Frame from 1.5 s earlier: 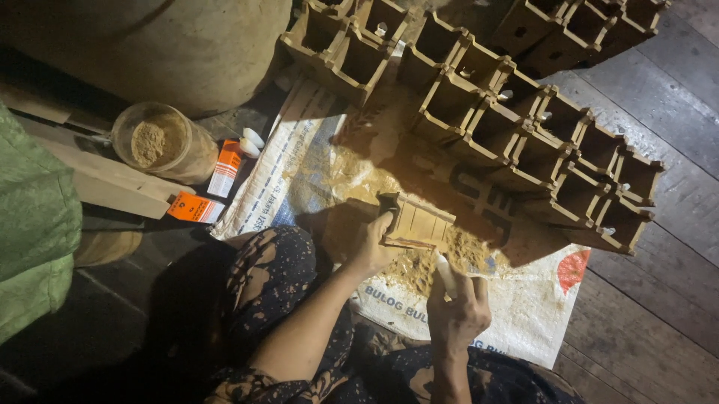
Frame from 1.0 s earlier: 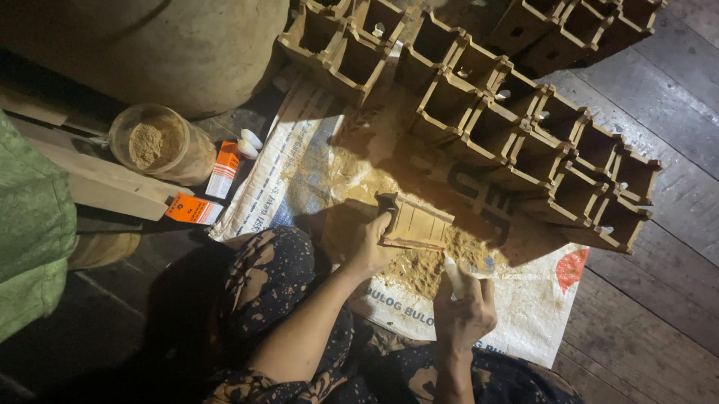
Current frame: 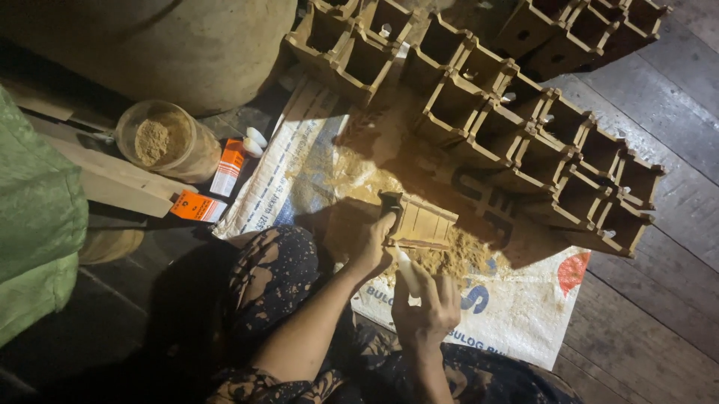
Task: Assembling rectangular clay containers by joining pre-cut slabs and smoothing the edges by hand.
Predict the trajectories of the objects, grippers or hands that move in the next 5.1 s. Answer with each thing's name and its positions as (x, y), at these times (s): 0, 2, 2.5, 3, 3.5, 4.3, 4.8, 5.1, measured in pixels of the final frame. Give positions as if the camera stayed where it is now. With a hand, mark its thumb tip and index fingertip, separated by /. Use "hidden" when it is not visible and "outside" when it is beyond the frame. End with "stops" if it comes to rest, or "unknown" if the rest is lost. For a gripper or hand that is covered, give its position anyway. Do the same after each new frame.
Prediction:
brown rectangular slab container: (419, 223) (412, 250) (409, 247) (388, 205) (376, 211) (389, 225) (403, 245) (401, 262)
small white glue bottle: (409, 275) (513, 291) stops
left hand: (394, 224)/(393, 240) (386, 222)/(381, 215) (378, 214)/(388, 211) (388, 228)/(378, 220) (385, 243)/(389, 232) (409, 247)/(420, 213) (436, 257)/(421, 224) (418, 242)/(408, 236)
right hand: (403, 270)/(415, 265) (478, 260)/(457, 265) (475, 259)/(452, 249) (508, 273)/(503, 261) (443, 267)/(443, 238) (441, 274)/(444, 268) (444, 286)/(444, 280) (443, 277)/(444, 272)

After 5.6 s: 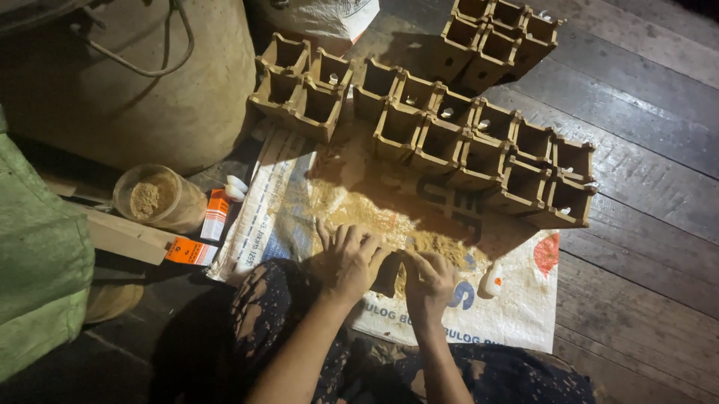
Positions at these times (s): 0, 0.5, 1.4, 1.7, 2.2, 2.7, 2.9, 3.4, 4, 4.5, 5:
left hand: (385, 248)/(377, 245) (393, 246)/(381, 244) (395, 248)/(383, 242) (355, 251)/(360, 224) (366, 259)/(359, 221) (379, 264)/(375, 228) (367, 266)/(375, 230) (372, 263)/(376, 229) (372, 265)/(375, 228) (368, 263)/(374, 226) (383, 251)/(370, 221)
right hand: (406, 257)/(406, 254) (417, 273)/(406, 257) (409, 269)/(403, 253) (404, 269)/(401, 255) (422, 276)/(423, 275) (400, 260)/(404, 256) (385, 259)/(386, 255) (387, 260)/(383, 248) (400, 266)/(389, 248) (385, 267)/(379, 255) (426, 298)/(418, 285)

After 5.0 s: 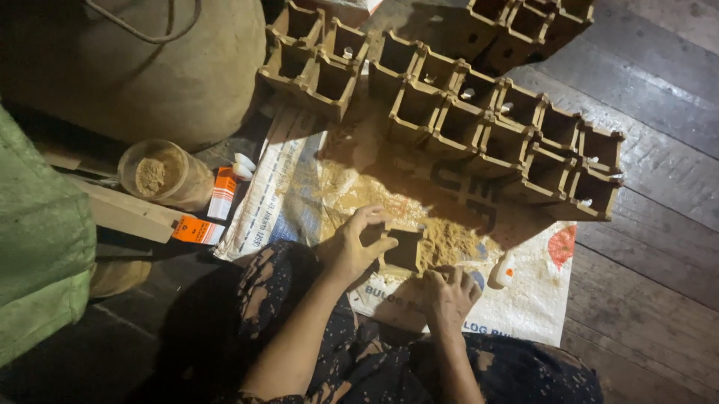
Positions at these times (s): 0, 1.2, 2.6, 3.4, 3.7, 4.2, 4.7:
left hand: (396, 241)/(382, 209) (394, 233)/(380, 208) (405, 233)/(392, 211) stops
right hand: (435, 288)/(427, 274) (413, 270)/(419, 261) (394, 274)/(397, 272) (386, 261)/(398, 256) (414, 256)/(418, 256) (448, 259)/(454, 251) (378, 269)/(401, 249)

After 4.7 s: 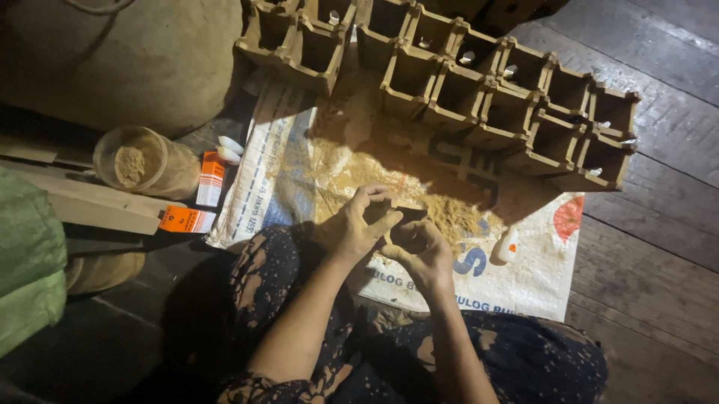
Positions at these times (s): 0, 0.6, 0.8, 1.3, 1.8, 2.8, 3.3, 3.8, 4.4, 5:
small white glue bottle: (508, 246) (508, 246) (512, 248) (483, 263) (457, 278) (447, 279) (438, 277) (439, 278) (447, 274) (445, 277)
right hand: (374, 251)/(398, 229) (510, 250)/(530, 253) (504, 249)/(521, 252) (476, 274)/(483, 255) (474, 276)/(460, 274) (442, 283)/(454, 271) (437, 280)/(447, 271) (440, 281)/(448, 272) stops

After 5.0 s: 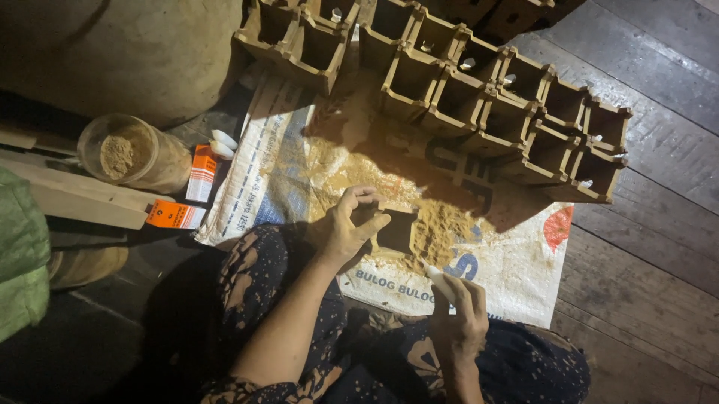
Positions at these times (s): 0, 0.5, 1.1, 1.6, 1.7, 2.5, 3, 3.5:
small white glue bottle: (442, 284) (444, 234) (441, 233) (443, 234) (430, 232) (405, 226) (419, 231) (409, 276)
right hand: (435, 284)/(444, 276) (441, 238)/(450, 230) (439, 234)/(446, 228) (436, 234)/(448, 227) (427, 233)/(439, 225) (414, 234)/(412, 218) (417, 233)/(428, 224) (402, 275)/(412, 268)

